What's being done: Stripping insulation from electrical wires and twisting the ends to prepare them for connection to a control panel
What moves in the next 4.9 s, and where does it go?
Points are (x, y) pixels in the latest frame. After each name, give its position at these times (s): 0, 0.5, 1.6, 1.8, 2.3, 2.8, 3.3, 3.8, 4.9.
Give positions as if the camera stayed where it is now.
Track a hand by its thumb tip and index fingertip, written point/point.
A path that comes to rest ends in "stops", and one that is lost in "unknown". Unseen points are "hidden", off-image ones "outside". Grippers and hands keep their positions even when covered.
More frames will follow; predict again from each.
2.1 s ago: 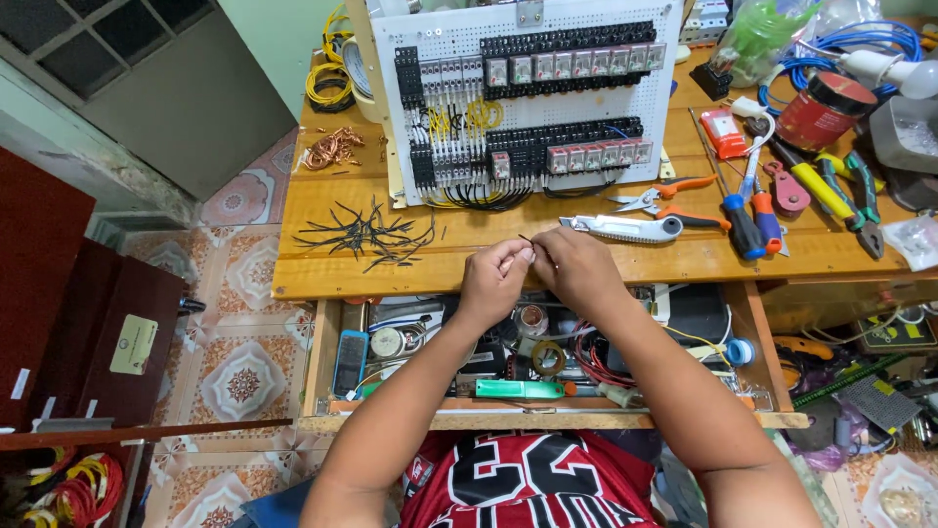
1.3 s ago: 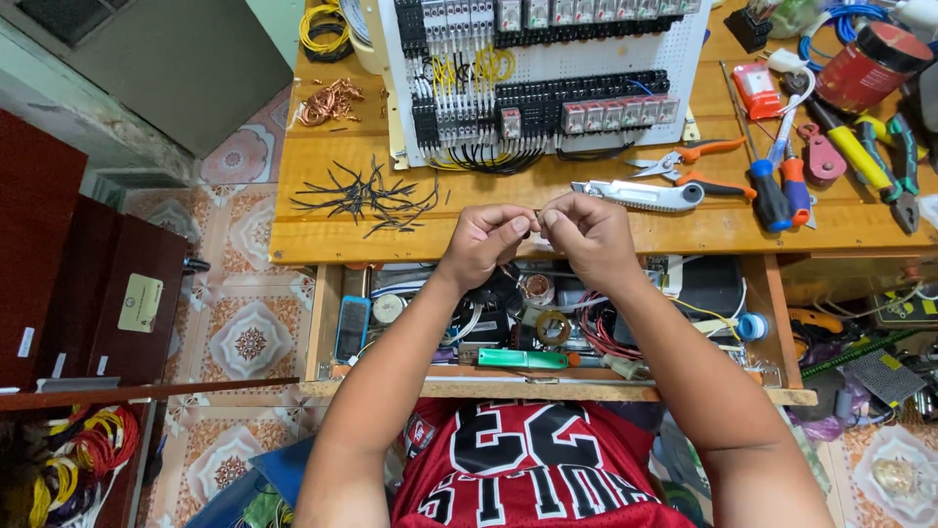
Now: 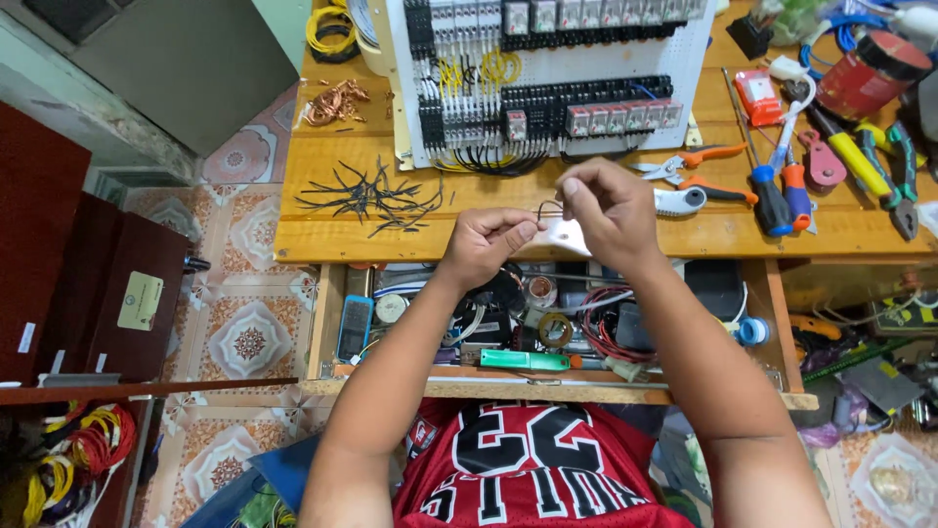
thin black-insulated copper wire: (541, 221) (511, 235) (530, 217) (530, 220) (545, 240) (541, 238) (544, 223) (548, 215) (550, 233)
left hand: (536, 222)/(546, 220) (536, 238)/(539, 233) (518, 213)/(527, 204) (518, 220)/(529, 209) (538, 222)/(538, 210) (539, 220)/(545, 218) (541, 238)/(550, 235) (539, 226)/(553, 218) (533, 221)/(547, 212)
right hand: (570, 179)/(558, 188) (420, 178)/(422, 177) (539, 217)/(542, 207) (526, 217)/(533, 207) (545, 215)/(542, 206) (544, 221)/(539, 213) (550, 232)/(557, 230) (553, 217)/(560, 225) (547, 209)/(549, 208)

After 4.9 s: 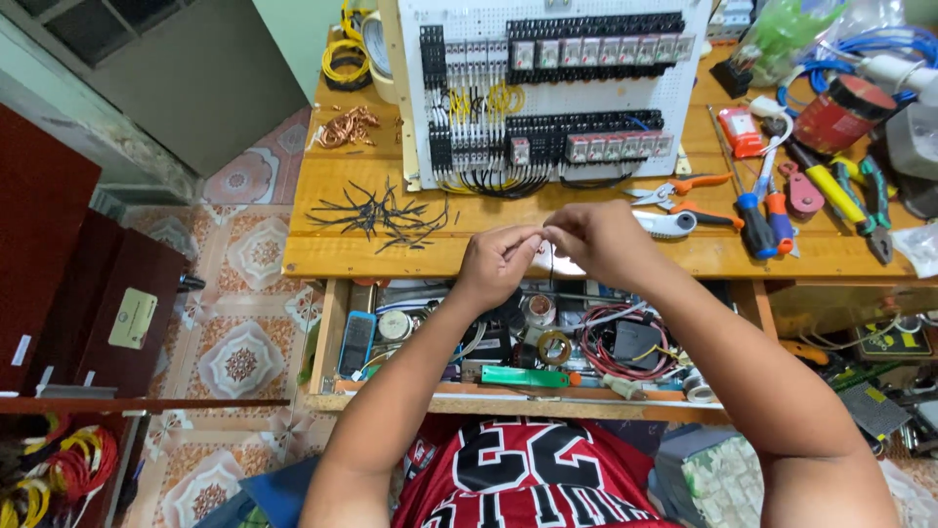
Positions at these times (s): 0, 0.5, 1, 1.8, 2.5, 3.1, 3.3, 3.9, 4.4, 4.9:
thin black-insulated copper wire: (551, 252) (538, 234) (525, 246) (524, 239) (542, 236) (532, 252) (532, 246) (529, 221) (526, 229) (523, 219)
left hand: (535, 240)/(548, 232) (530, 246)/(547, 238) (528, 234)/(530, 236) (530, 236)/(533, 247) (537, 231)/(547, 229) (525, 248)/(526, 250) (517, 229)/(517, 236) (519, 224)/(525, 219) (524, 229)/(530, 225) (519, 226)/(522, 221)
right hand: (548, 230)/(550, 229) (545, 238)/(558, 231) (529, 241)/(543, 234) (535, 244)/(542, 238) (549, 224)/(541, 232) (456, 209)/(460, 208) (464, 186)/(470, 206) (544, 216)/(544, 218) (528, 214)/(523, 225) (527, 221)/(521, 216)

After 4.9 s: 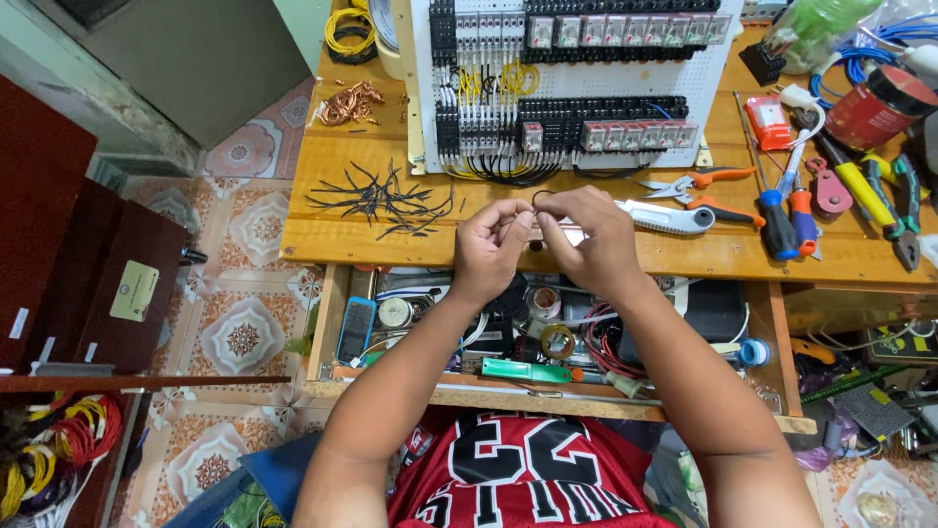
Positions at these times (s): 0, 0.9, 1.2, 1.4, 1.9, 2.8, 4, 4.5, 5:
thin black-insulated copper wire: (535, 210) (539, 226) (541, 231) (544, 223) (540, 221) (540, 224) (536, 208) (539, 217) (538, 221)
right hand: (540, 213)/(534, 208) (542, 227)/(544, 226) (545, 224)/(542, 228) (550, 220)/(542, 217) (548, 222)/(543, 216) (547, 223)/(537, 207) (535, 225)/(539, 215) (547, 226)/(543, 221) (542, 218)/(538, 205)

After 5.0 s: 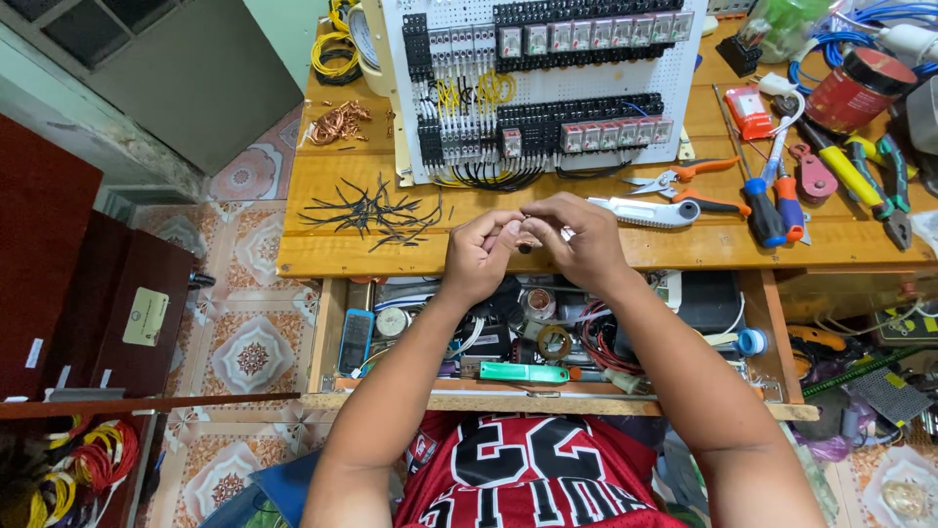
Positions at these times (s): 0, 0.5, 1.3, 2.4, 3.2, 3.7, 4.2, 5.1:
thin black-insulated copper wire: (523, 223) (526, 222) (522, 229) (525, 222) (524, 252) (514, 261) (512, 249) (484, 250)
left hand: (521, 225)/(533, 220) (533, 232)/(532, 221) (528, 244)/(518, 235) (517, 233)/(523, 225) (543, 282)/(527, 258) (539, 273)/(495, 272) (509, 227)/(486, 262) (466, 223)/(441, 249)
right hand: (526, 219)/(522, 207) (532, 220)/(527, 217) (528, 227)/(525, 227) (525, 232)/(555, 231) (530, 259)/(541, 264) (516, 258)/(530, 284) (514, 246)/(526, 271) (510, 225)/(519, 250)

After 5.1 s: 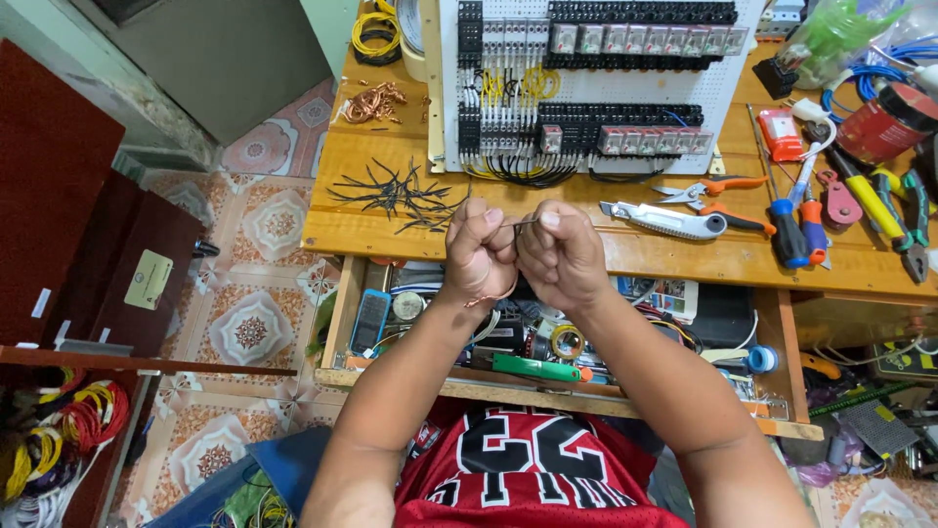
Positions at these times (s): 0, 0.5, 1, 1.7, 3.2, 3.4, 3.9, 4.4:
thin black-insulated copper wire: (516, 242) (517, 249) (531, 248) (538, 256) (520, 264) (505, 246) (492, 250) (533, 246)
left hand: (500, 213)/(472, 237) (496, 217)/(470, 240) (518, 211)/(508, 243) (546, 242)/(559, 238) (510, 211)/(491, 242) (467, 186)/(468, 225) (473, 168)/(461, 211) (546, 199)/(536, 214)
right hand: (546, 219)/(552, 245) (557, 219)/(563, 245) (575, 200)/(544, 229) (555, 234)/(552, 226) (548, 220)/(547, 248) (551, 200)/(549, 232) (558, 170)/(532, 182) (551, 226)/(545, 216)

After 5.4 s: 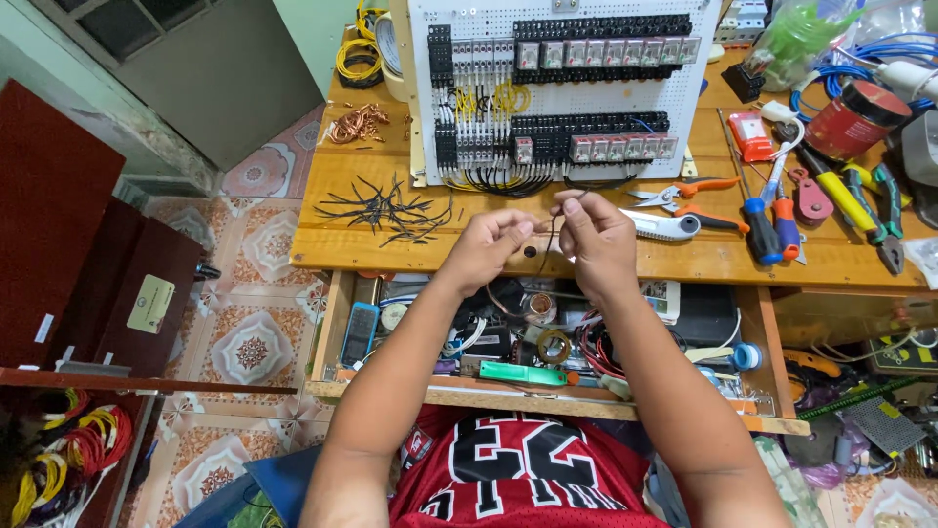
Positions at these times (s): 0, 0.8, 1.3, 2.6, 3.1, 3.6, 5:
thin black-insulated copper wire: (539, 235) (550, 257) (562, 258) (390, 238) (381, 221) (508, 213) (586, 228)
left hand: (530, 226)/(543, 229) (568, 268)/(522, 271) (569, 262)/(521, 290) (385, 233)/(386, 235) (383, 220)/(386, 219) (486, 206)/(480, 212) (574, 236)/(585, 232)
right hand: (570, 202)/(560, 196) (572, 218)/(559, 234) (591, 200)/(581, 221) (412, 230)/(409, 225) (437, 178)/(409, 196) (578, 201)/(573, 200) (603, 219)/(596, 218)

